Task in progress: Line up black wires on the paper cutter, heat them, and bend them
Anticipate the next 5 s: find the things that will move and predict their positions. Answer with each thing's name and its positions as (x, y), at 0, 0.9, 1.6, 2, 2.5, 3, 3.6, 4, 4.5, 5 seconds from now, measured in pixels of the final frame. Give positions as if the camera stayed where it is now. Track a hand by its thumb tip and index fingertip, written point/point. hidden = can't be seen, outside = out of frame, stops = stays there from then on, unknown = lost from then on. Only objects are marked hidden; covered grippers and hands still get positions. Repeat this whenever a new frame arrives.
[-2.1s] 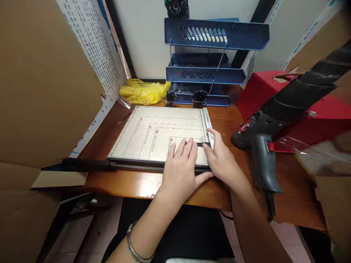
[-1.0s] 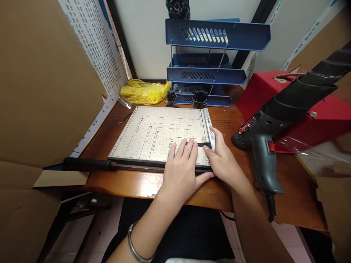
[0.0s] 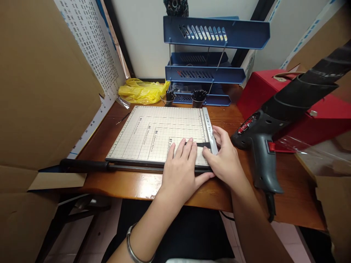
right hand: (205, 148)/(212, 127) (204, 148)/(210, 132) (209, 149)/(211, 132) (205, 147)/(210, 133) (207, 144)/(208, 133) (233, 139)/(237, 127) (268, 142)/(275, 133) (267, 141)/(278, 131) (267, 140)/(277, 131) (274, 140)/(294, 128)

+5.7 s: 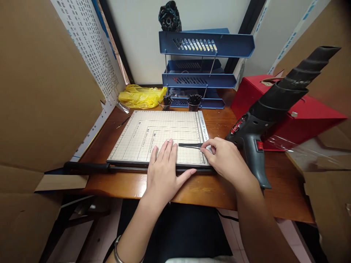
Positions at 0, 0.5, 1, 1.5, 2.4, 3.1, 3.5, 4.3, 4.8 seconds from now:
single short black wire: (191, 148) (195, 161) (195, 168) (192, 168) (195, 170) (196, 171) (192, 169) (195, 165) (195, 166)
left hand: (194, 168)/(178, 144) (190, 163)/(195, 160) (196, 172)/(206, 172) (190, 174)/(204, 184) (199, 175)/(207, 174) (202, 176)/(211, 181) (192, 174)/(206, 180) (198, 171)/(206, 177) (194, 175)/(204, 178)
right hand: (204, 148)/(202, 152) (200, 160)/(198, 164) (194, 169)/(193, 169) (192, 165)/(192, 172) (197, 158)/(194, 166) (197, 159)/(197, 166) (191, 158)/(195, 164) (198, 153)/(195, 161) (195, 154)/(194, 161)

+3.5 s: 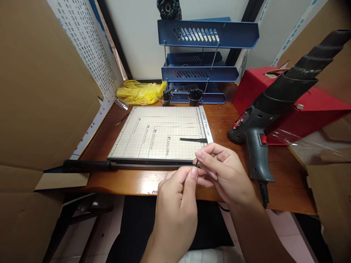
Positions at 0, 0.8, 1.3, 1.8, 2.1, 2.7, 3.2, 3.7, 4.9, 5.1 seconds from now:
single short black wire: (196, 164) (200, 160) (199, 161) (199, 167) (198, 165) (197, 151) (198, 143) (193, 144) hidden hidden
left hand: (196, 169)/(211, 175) (203, 166)/(211, 172) (199, 170)/(208, 173) (202, 172)/(210, 172) (199, 166)/(200, 165) (196, 154)/(197, 154) (199, 143)/(200, 146) (178, 143)/(177, 141) (206, 154)/(198, 138) (207, 156)/(199, 138)
right hand: (196, 152)/(200, 159) (203, 147)/(200, 156) (199, 149)/(198, 156) (199, 156)/(199, 161) (197, 168)/(199, 166) (211, 141)/(205, 140) (213, 136)/(212, 133) (204, 146)/(207, 129) (206, 144)/(202, 137) (205, 143)/(202, 139)

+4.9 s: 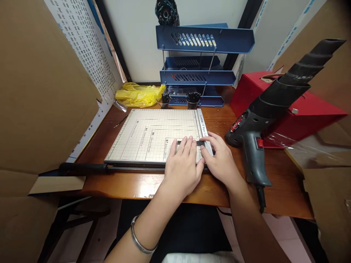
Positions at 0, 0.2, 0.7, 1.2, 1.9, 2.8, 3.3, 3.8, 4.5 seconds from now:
left hand: (203, 157)/(195, 141) (204, 159)/(197, 141) (207, 163)/(198, 141) (206, 165)/(198, 139) (191, 157)/(184, 138) (194, 158)/(187, 141) (195, 161)/(187, 142) (196, 164)/(192, 147) (196, 162)/(192, 147)
right hand: (203, 147)/(199, 140) (202, 146)/(199, 142) (206, 140)/(205, 131) (198, 140)/(203, 130) stops

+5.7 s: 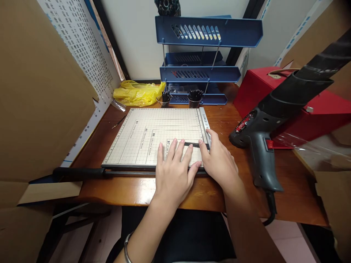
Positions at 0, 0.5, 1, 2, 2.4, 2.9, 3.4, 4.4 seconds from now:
right hand: (203, 141)/(206, 132) (203, 141)/(206, 132) (203, 141)/(205, 132) (203, 140)/(202, 133) (202, 142)/(204, 146) stops

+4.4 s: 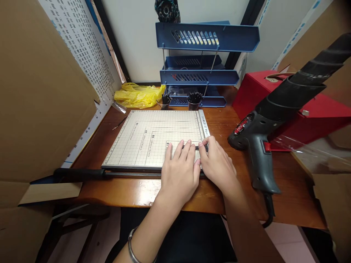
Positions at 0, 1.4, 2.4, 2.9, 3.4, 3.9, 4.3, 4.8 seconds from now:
left hand: (199, 159)/(196, 144) (198, 159)/(197, 145) (201, 160)/(199, 145) (201, 160)/(198, 143) (203, 164)/(196, 142) (207, 167)/(196, 144) (208, 168)/(197, 143) (211, 164)/(200, 143)
right hand: (202, 144)/(203, 148) (202, 144)/(203, 146) (214, 138)/(211, 136) (209, 144)/(206, 137) (209, 144)/(207, 135) (208, 149)/(209, 134) (211, 150)/(216, 139) (212, 154)/(215, 144)

